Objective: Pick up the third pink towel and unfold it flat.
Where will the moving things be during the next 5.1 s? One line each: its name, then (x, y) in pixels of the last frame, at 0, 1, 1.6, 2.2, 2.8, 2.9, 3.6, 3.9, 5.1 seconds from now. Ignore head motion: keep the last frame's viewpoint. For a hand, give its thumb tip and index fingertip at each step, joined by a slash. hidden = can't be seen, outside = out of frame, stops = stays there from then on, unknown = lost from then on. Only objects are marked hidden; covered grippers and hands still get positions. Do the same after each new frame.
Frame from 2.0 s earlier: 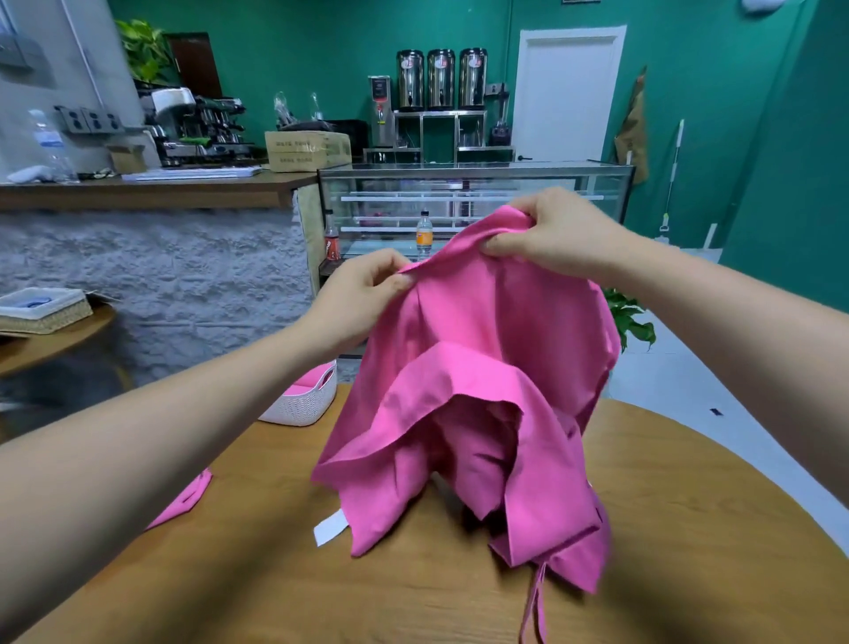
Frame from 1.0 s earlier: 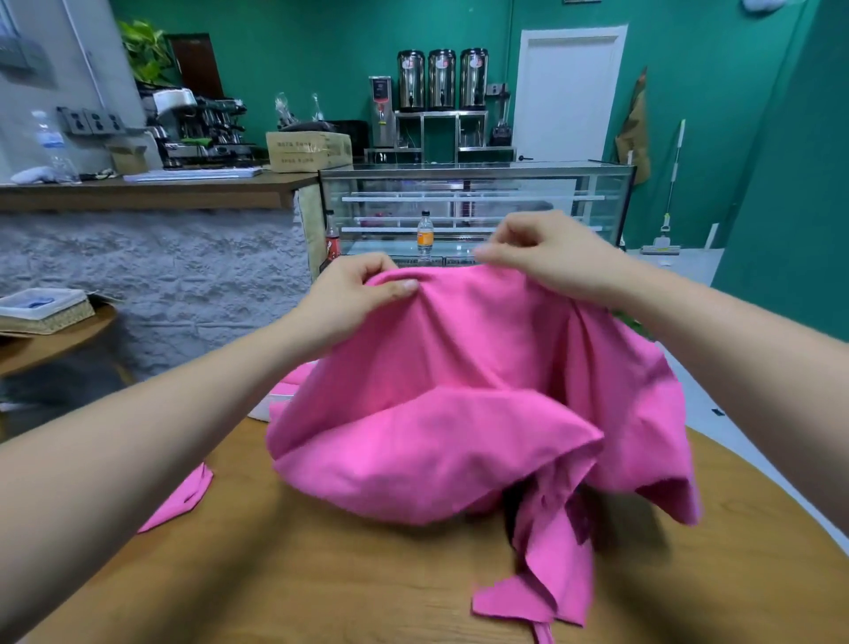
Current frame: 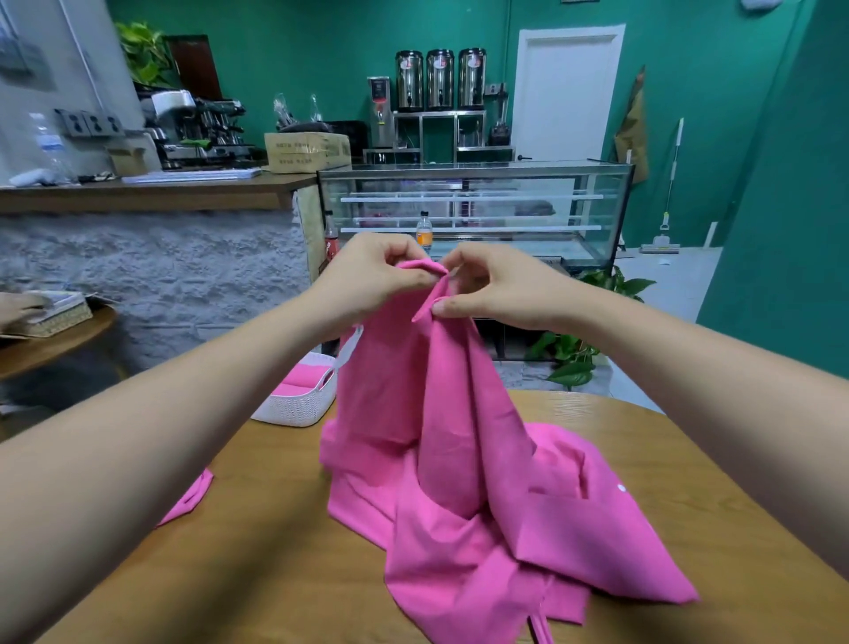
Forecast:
pink towel: (471, 465) (472, 469) (495, 505) (501, 498) (494, 442) (502, 458) (499, 437) (495, 415) (502, 430)
left hand: (441, 284)/(432, 279) (394, 246)/(391, 263) (387, 422)/(378, 422) (407, 438)/(376, 413) (424, 326)/(423, 314) (421, 367)/(418, 337) (408, 321)/(411, 328) (414, 326)/(402, 315) (424, 407)/(423, 376)
right hand: (435, 313)/(437, 286) (515, 429)/(520, 424) (584, 515)/(589, 479) (551, 461)/(556, 440) (581, 355)/(563, 349) (570, 388)/(569, 385) (575, 356)/(564, 345) (603, 316)/(613, 310) (560, 441)/(552, 414)

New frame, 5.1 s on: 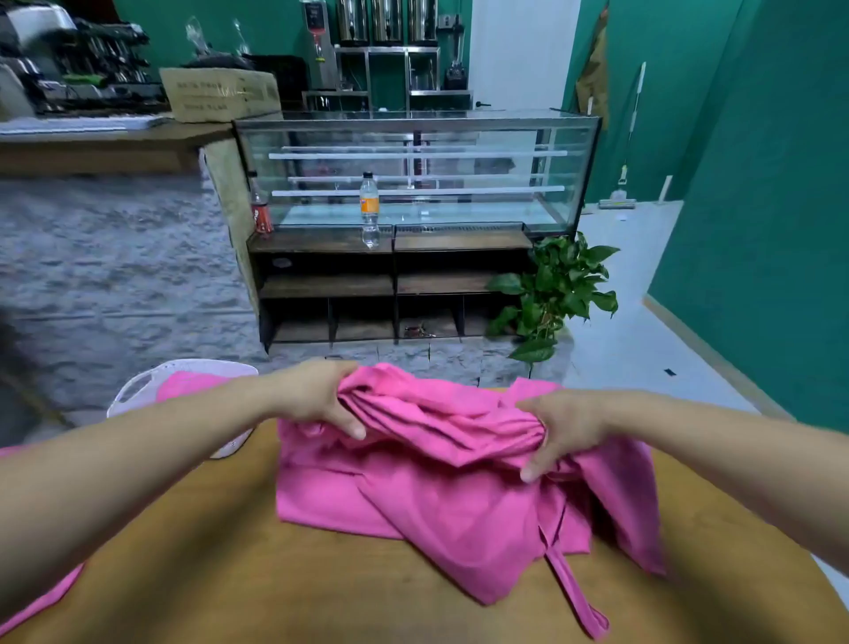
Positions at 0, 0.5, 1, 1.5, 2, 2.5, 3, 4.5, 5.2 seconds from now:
pink towel: (458, 465) (450, 447) (458, 354) (444, 354) (444, 425) (439, 516) (439, 605) (453, 590) (458, 552)
left hand: (360, 443)/(359, 399) (354, 466)/(355, 445) (360, 332)/(365, 321) (361, 353)/(355, 341) (359, 435)/(335, 430) (306, 585)/(283, 583) outside (427, 538)/(427, 493) (433, 529)/(431, 482)
right hand: (526, 479)/(516, 435) (512, 479)/(506, 446) (524, 331)/(516, 317) (530, 354)/(519, 343) (514, 450)/(527, 426) (525, 629)/(544, 578) outside (542, 552)/(545, 522) (570, 447)/(569, 423)

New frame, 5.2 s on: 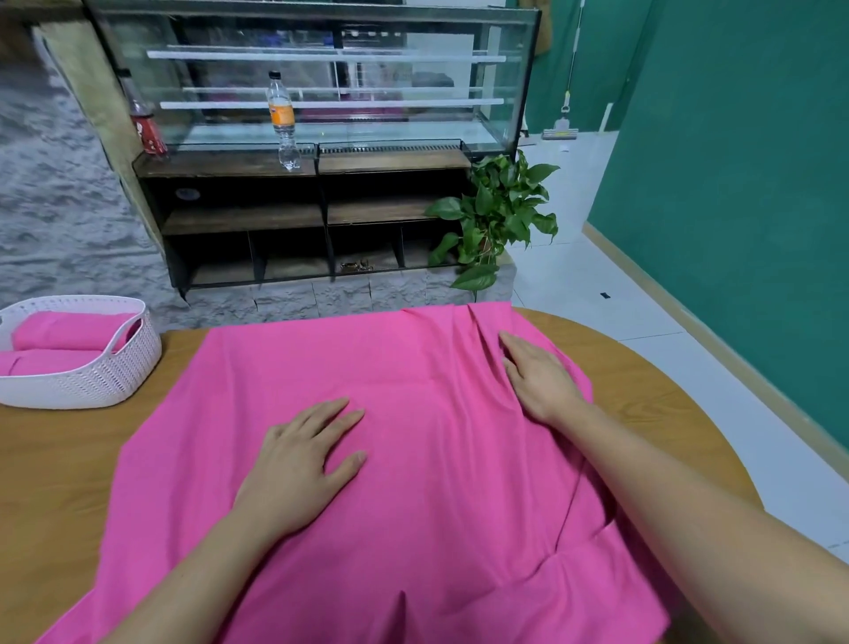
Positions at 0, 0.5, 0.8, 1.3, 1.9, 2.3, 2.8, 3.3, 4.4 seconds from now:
pink towel: (391, 471) (397, 458) (391, 456) (383, 450) (385, 452) (380, 454) (388, 457) (395, 454) (401, 430)
left hand: (360, 452)/(358, 406) (366, 429)/(361, 387) (367, 427)/(363, 387) (269, 369)/(259, 345) (216, 354)/(183, 348) (216, 346)/(191, 334) (299, 343)/(286, 327) (395, 360)/(383, 337) (378, 329)/(368, 318)
right hand: (503, 358)/(504, 336) (562, 338)/(579, 327) (486, 337)/(499, 320) (376, 366)/(390, 336) (379, 363)/(394, 336) (378, 364)/(393, 335) (380, 364)/(394, 335) (452, 373)/(440, 358) (643, 363)/(649, 357)

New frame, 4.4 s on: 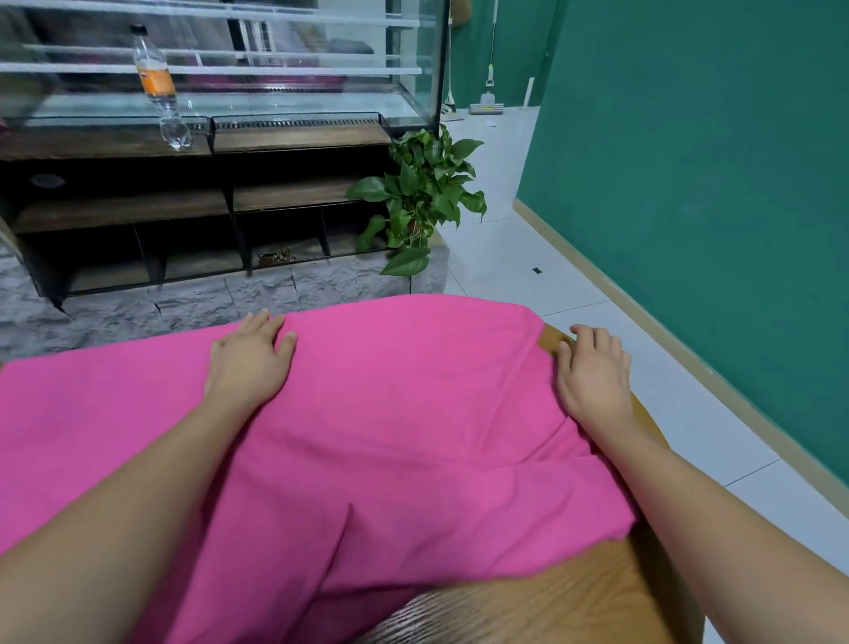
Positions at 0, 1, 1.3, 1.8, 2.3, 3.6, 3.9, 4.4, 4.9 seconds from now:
pink towel: (325, 445) (327, 479) (328, 486) (316, 494) (309, 579) (306, 573) (302, 589) (281, 612) (292, 616)
left hand: (289, 333)/(278, 320) (330, 523)/(327, 458) (287, 589)/(292, 519) outside outside outside outside outside outside
right hand: (570, 345)/(576, 337) (437, 445)/(436, 418) (364, 528)/(360, 477) (314, 639)/(320, 540) outside (147, 622)/(165, 545) (149, 623)/(169, 550) (155, 619)/(175, 551) (173, 610)/(192, 573)

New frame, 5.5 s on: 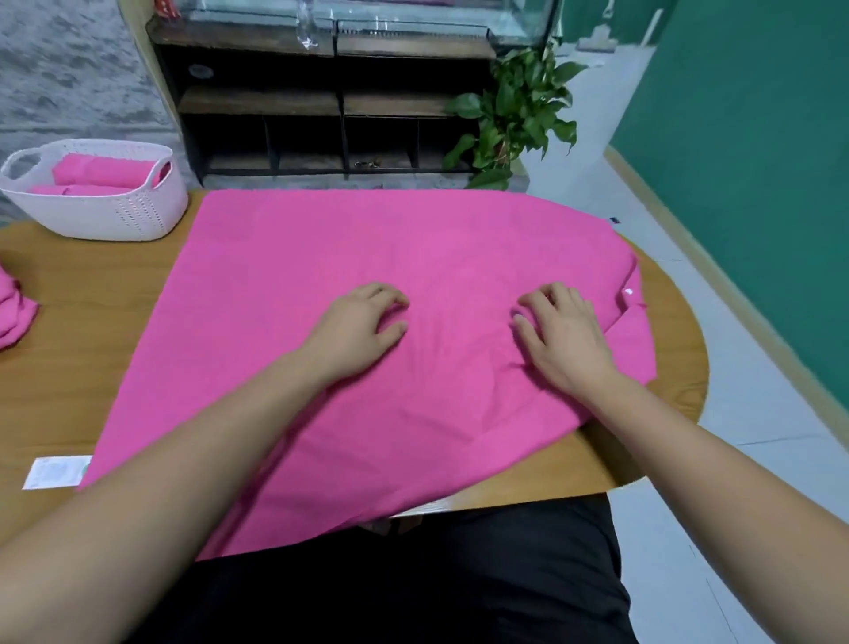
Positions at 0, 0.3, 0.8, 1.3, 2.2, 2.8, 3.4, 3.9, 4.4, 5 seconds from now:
pink towel: (391, 345) (361, 342) (360, 344) (358, 340) (383, 353) (390, 361) (409, 353) (413, 341) stops
left hand: (403, 326)/(401, 308) (424, 312)/(422, 294) (420, 314)/(420, 295) (419, 312)/(419, 294) (418, 313)/(419, 294) (420, 313)/(422, 292) (349, 299)/(338, 269) (337, 299)/(333, 270) (277, 375)/(274, 333) (330, 435)/(333, 381)
right hand: (520, 317)/(526, 309) (612, 312)/(636, 299) (627, 315)/(635, 312) (622, 326)/(624, 300) (683, 368)/(702, 379) (670, 355)/(673, 352) (474, 324)/(479, 288) (475, 307)/(478, 277) (479, 346)/(475, 301) (419, 419)/(388, 386)

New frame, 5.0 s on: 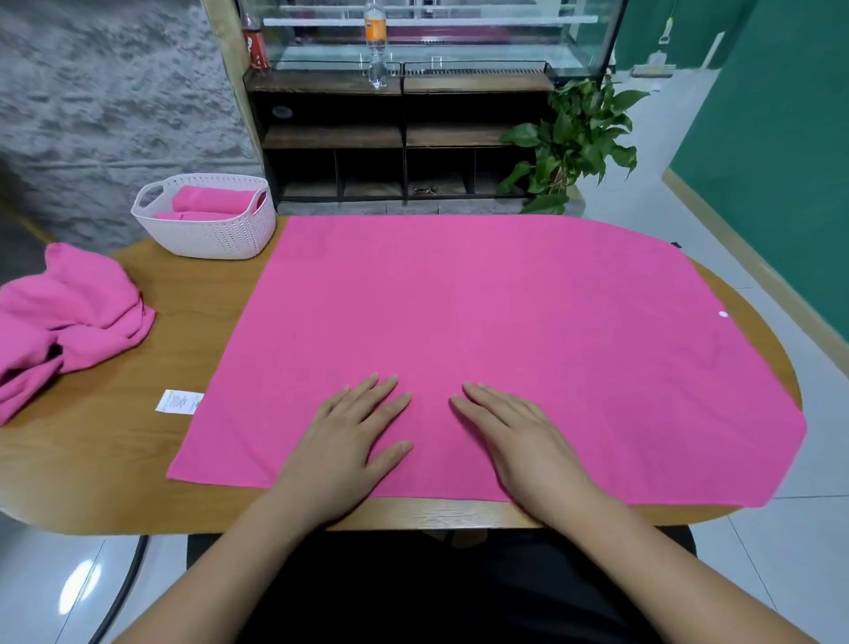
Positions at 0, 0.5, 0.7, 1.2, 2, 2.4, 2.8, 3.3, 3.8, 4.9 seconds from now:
pink towel: (484, 359) (483, 355) (484, 353) (496, 325) (493, 286) (483, 247) (479, 257) (490, 311) (489, 302) (477, 358)
left hand: (407, 442)/(408, 390) (422, 497)/(415, 468) (374, 477)/(406, 457) (333, 394)/(343, 388) (348, 279)/(341, 294) (360, 270)/(361, 260) (348, 276)/(347, 275) (347, 347)/(328, 363) (346, 320)/(342, 315) (328, 388)/(347, 352)
right hand: (489, 434)/(459, 399) (459, 494)/(454, 464) (495, 477)/(456, 455) (525, 398)/(522, 397) (502, 273)/(525, 290) (488, 253)/(506, 264) (488, 275)/(505, 287) (488, 374)/(514, 390) (485, 305)/(478, 306) (509, 392)/(490, 368)

